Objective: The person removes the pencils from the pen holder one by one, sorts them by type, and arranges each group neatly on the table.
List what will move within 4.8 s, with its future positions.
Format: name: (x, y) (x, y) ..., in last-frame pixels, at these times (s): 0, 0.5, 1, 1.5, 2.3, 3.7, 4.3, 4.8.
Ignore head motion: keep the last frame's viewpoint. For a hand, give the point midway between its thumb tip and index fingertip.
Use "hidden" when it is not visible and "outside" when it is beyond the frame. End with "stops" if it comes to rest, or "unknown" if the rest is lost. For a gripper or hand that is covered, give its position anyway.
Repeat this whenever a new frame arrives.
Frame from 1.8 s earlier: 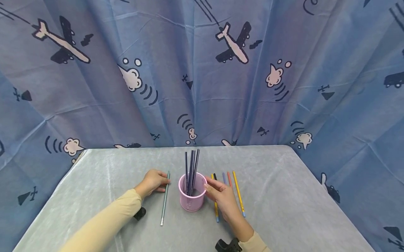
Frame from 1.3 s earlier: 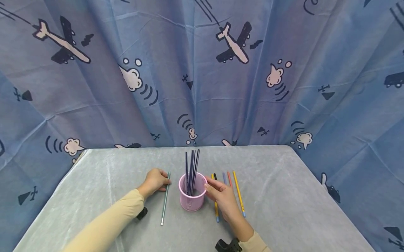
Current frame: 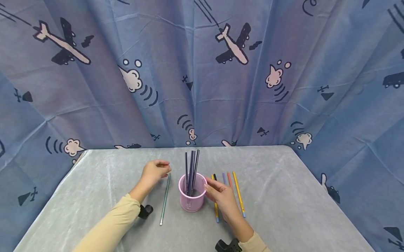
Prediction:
dark blue pencil: (187, 175) (187, 175) (187, 175) (187, 175) (187, 175) (187, 174) (184, 168) (180, 164)
left hand: (177, 166) (179, 160) (183, 160) (188, 160) (193, 161) (194, 160) (190, 151) (184, 146)

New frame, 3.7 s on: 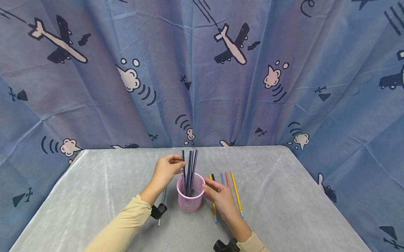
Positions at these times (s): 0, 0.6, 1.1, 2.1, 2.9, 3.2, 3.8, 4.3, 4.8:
dark blue pencil: (185, 174) (182, 168) (178, 164) (165, 163) (164, 171) (161, 175) (160, 182) (159, 187) (159, 192)
left hand: (192, 161) (188, 152) (182, 146) (169, 144) (170, 151) (171, 154) (171, 162) (171, 166) (171, 172)

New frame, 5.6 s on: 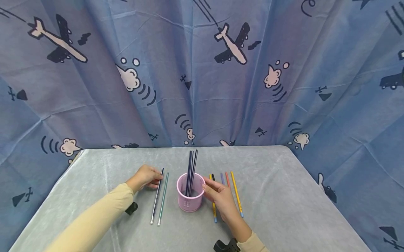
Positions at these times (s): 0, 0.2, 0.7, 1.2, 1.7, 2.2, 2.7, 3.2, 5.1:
left hand: (170, 177) (170, 178) (169, 179) (169, 179) (169, 173) (178, 164) (186, 163) (191, 163) (199, 162)

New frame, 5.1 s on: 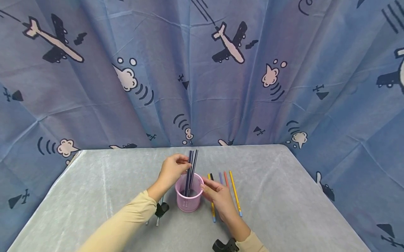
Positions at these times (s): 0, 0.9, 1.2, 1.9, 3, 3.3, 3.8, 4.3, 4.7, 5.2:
dark blue pencil: (188, 174) (184, 168) (183, 165) (178, 161) (161, 160) (160, 162) (157, 167) (152, 177) (151, 182) (148, 188)
left hand: (197, 162) (192, 152) (190, 149) (184, 144) (168, 144) (167, 146) (165, 149) (164, 158) (163, 163) (162, 168)

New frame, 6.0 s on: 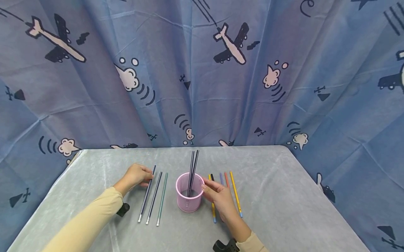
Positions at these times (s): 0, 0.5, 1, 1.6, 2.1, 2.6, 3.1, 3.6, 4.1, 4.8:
dark blue pencil: (147, 194) (147, 195) (147, 195) (149, 195) (152, 188) stops
left hand: (161, 175) (160, 177) (161, 179) (160, 180) (159, 180) (170, 169) (185, 166) (192, 165) (197, 162) (199, 162)

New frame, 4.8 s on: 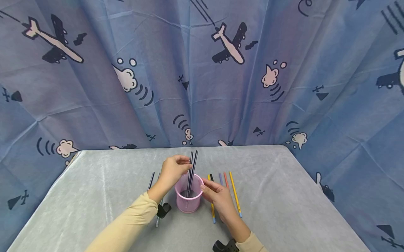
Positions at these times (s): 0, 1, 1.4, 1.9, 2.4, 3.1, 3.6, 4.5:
dark blue pencil: (189, 174) (188, 173) (187, 171) (183, 168) (178, 165) (171, 163) (163, 166) (149, 176)
left hand: (198, 162) (197, 160) (195, 155) (189, 151) (182, 147) (174, 144) (167, 147) (157, 155)

